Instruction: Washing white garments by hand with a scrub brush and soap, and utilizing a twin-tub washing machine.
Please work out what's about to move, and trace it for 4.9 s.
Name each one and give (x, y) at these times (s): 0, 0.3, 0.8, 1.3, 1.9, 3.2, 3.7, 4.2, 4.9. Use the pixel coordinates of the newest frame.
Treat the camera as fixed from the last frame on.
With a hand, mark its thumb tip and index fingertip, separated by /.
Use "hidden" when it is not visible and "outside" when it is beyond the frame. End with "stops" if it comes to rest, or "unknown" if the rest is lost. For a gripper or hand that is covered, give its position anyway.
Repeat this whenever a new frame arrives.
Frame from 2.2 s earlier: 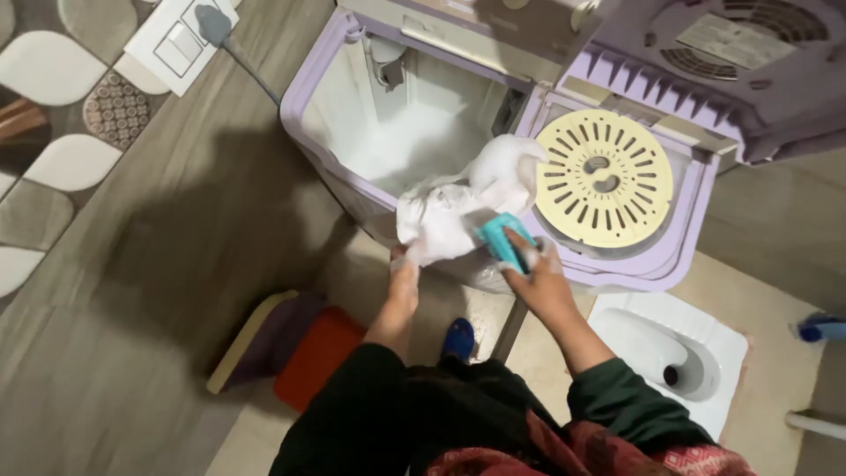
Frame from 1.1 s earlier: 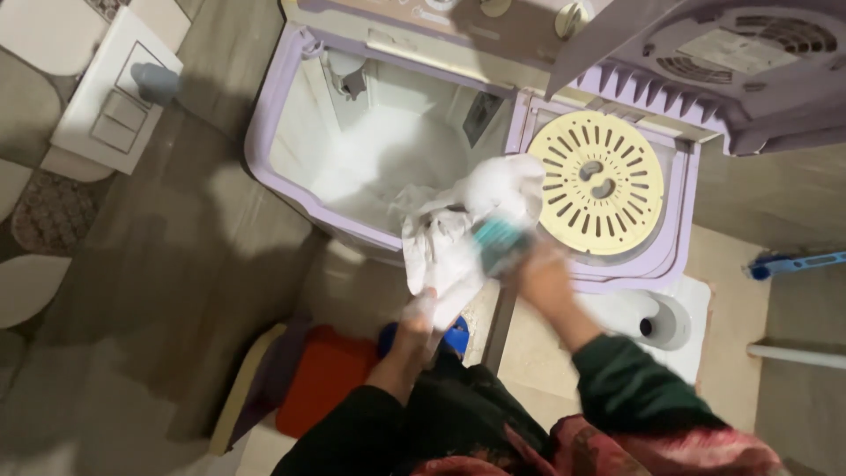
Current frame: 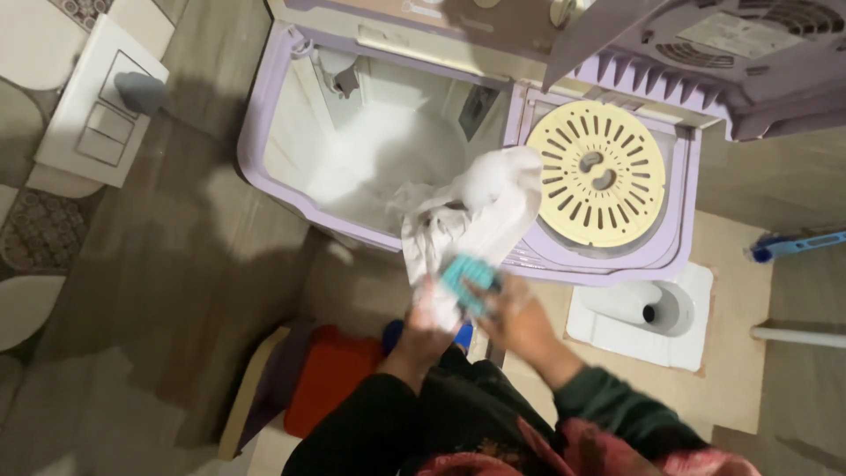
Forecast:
teal scrub brush: (471, 283) (461, 304) (455, 298) (461, 273) (463, 268) (498, 230) (443, 288) (493, 257) (454, 269)
left hand: (428, 277)/(454, 283) (421, 279)/(460, 271) (439, 275)/(469, 269) (430, 282)/(465, 285) (431, 288)/(459, 282) (429, 292)/(455, 282) (422, 269)/(460, 267) (418, 259)/(443, 254) (425, 287)/(455, 264)
right hand: (478, 310)/(473, 270) (483, 324)/(471, 287) (470, 318)/(463, 277) (469, 298)/(459, 260) (494, 272)/(486, 249) (489, 275)/(484, 243) (448, 312)/(437, 274) (486, 282)/(495, 241) (455, 297)/(450, 251)

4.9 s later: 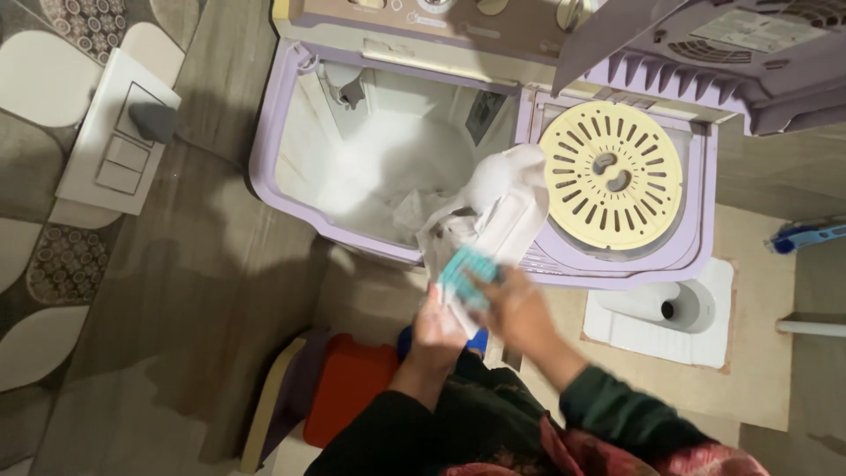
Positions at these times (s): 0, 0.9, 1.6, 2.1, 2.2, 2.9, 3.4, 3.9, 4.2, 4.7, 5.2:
white garment: (481, 222) (473, 231) (462, 241) (462, 241) (470, 222) (453, 242) (447, 240) (443, 242) (442, 238) (440, 243) (454, 255)
teal scrub brush: (469, 276) (481, 285) (515, 234) (516, 211) (463, 267) (494, 241) (493, 257) (509, 260) (510, 256) (503, 252) (521, 236)
left hand: (441, 296)/(470, 271) (451, 309)/(458, 301) (437, 314)/(436, 317) (436, 319)/(438, 323) (436, 317)/(438, 314) (431, 320)/(434, 324) (413, 316)/(411, 315) (393, 296)/(364, 267) (454, 286)/(467, 262) (474, 308)/(482, 308) (464, 332)/(470, 330)
right hand: (471, 305)/(464, 259) (495, 299)/(476, 268) (512, 282)/(508, 252) (503, 260)/(504, 236) (473, 288)/(467, 253) (496, 268)/(489, 238) (497, 291)/(487, 252) (507, 293)/(502, 251) (508, 289)/(503, 247) (521, 287)/(491, 255) (516, 269)/(516, 231)

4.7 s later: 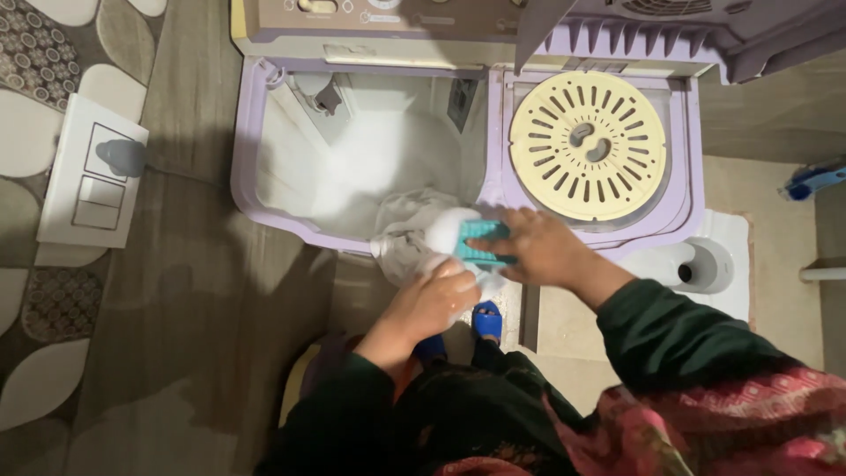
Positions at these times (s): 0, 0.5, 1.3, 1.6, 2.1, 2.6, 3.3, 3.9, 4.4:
white garment: (420, 241) (437, 250) stops
teal scrub brush: (482, 242) (502, 224) (506, 217) (492, 237) (514, 222) (506, 264) (528, 245) (537, 237) (477, 293)
left hand: (461, 300)/(468, 299) (455, 325)/(461, 322) (451, 318)/(454, 316) (448, 315)/(451, 315) (445, 317)/(450, 316) (439, 315)/(446, 315) (421, 325)/(418, 309) (432, 293)/(444, 274) (424, 300)/(444, 275)
right hand: (505, 274)/(470, 247) (502, 257)/(497, 219) (512, 247)/(500, 213) (496, 267)/(498, 245) (514, 251)/(508, 214) (513, 295)/(499, 258) (521, 275)/(522, 233) (526, 262)/(535, 223) (474, 329)/(470, 284)

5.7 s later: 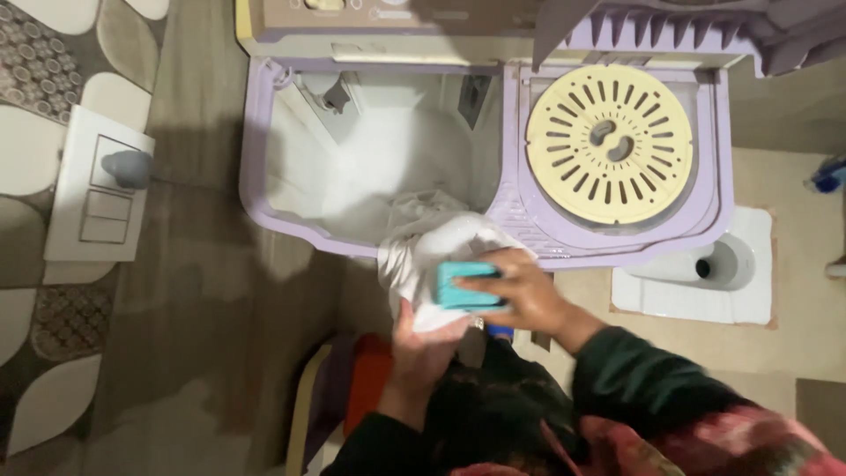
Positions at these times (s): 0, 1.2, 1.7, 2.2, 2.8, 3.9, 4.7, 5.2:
white garment: (423, 254) (424, 267) (421, 265) (415, 261) (428, 265) (401, 242) (413, 244) (414, 266)
teal scrub brush: (468, 286) (520, 258) (521, 297) (515, 307) (537, 268) (428, 284) (413, 300) (526, 298)
left hand: (410, 295)/(459, 272) (377, 286)/(430, 269) (377, 286)/(418, 269) (424, 281)/(437, 260) (457, 322)/(457, 312) (452, 326)/(456, 309) (439, 316)/(443, 286) (414, 317)/(429, 295)
right hand: (467, 328)/(450, 299) (523, 287)/(522, 243) (537, 279)/(494, 283) (545, 295)/(501, 284) (539, 300)/(545, 242) (444, 318)/(423, 282) (439, 319)/(421, 283) (545, 283)/(509, 281)

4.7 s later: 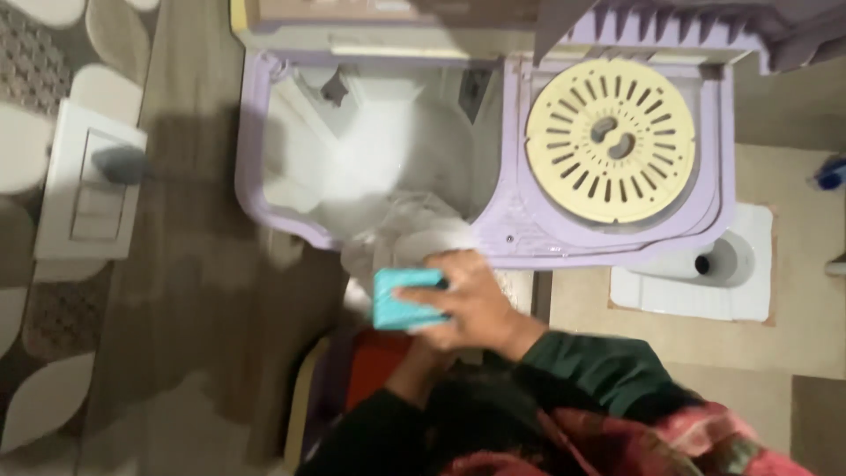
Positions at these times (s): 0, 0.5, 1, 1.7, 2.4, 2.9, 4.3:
white garment: (410, 241) (411, 263) (411, 264) (393, 252) (399, 262) (386, 244) (416, 259)
teal scrub brush: (408, 299) (524, 296) (519, 301) (415, 270) (443, 282) (415, 272) (522, 306)
left hand: (436, 313)/(440, 283) (411, 314)/(426, 292) (474, 300)/(472, 290) (421, 304)/(439, 277) (397, 293)/(422, 256) (418, 300)/(434, 262) (451, 307)/(452, 294)
right hand: (435, 318)/(416, 282) (542, 280)/(506, 278) (543, 283)/(498, 281) (422, 305)/(422, 251) (446, 316)/(438, 274) (422, 313)/(415, 264) (553, 286)/(505, 280)

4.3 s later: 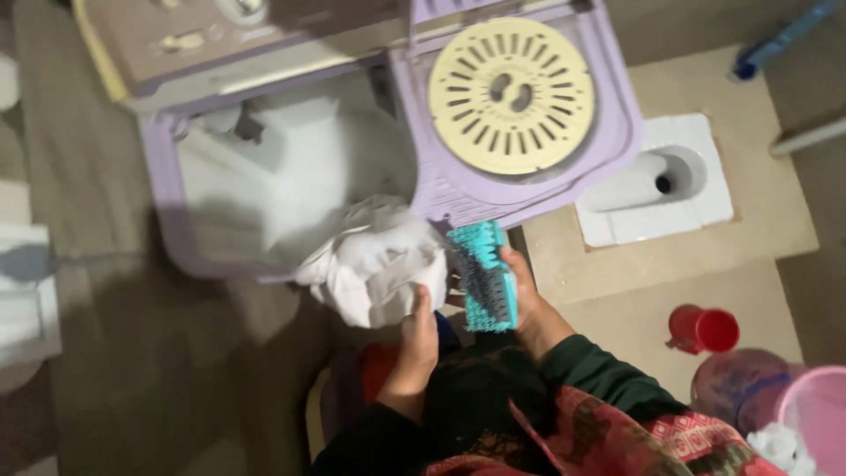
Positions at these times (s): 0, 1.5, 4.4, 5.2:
white garment: (378, 264) (354, 274) (380, 273) (301, 291)
teal scrub brush: (484, 276) (393, 278) (296, 164) (311, 278)
left hand: (425, 299)/(424, 286) (411, 302)/(396, 271) (413, 353)/(415, 339) (318, 299)/(342, 268)
right hand: (506, 247)/(462, 257) (396, 309)/(374, 261) (295, 158)/(286, 160) (333, 301)/(304, 273)

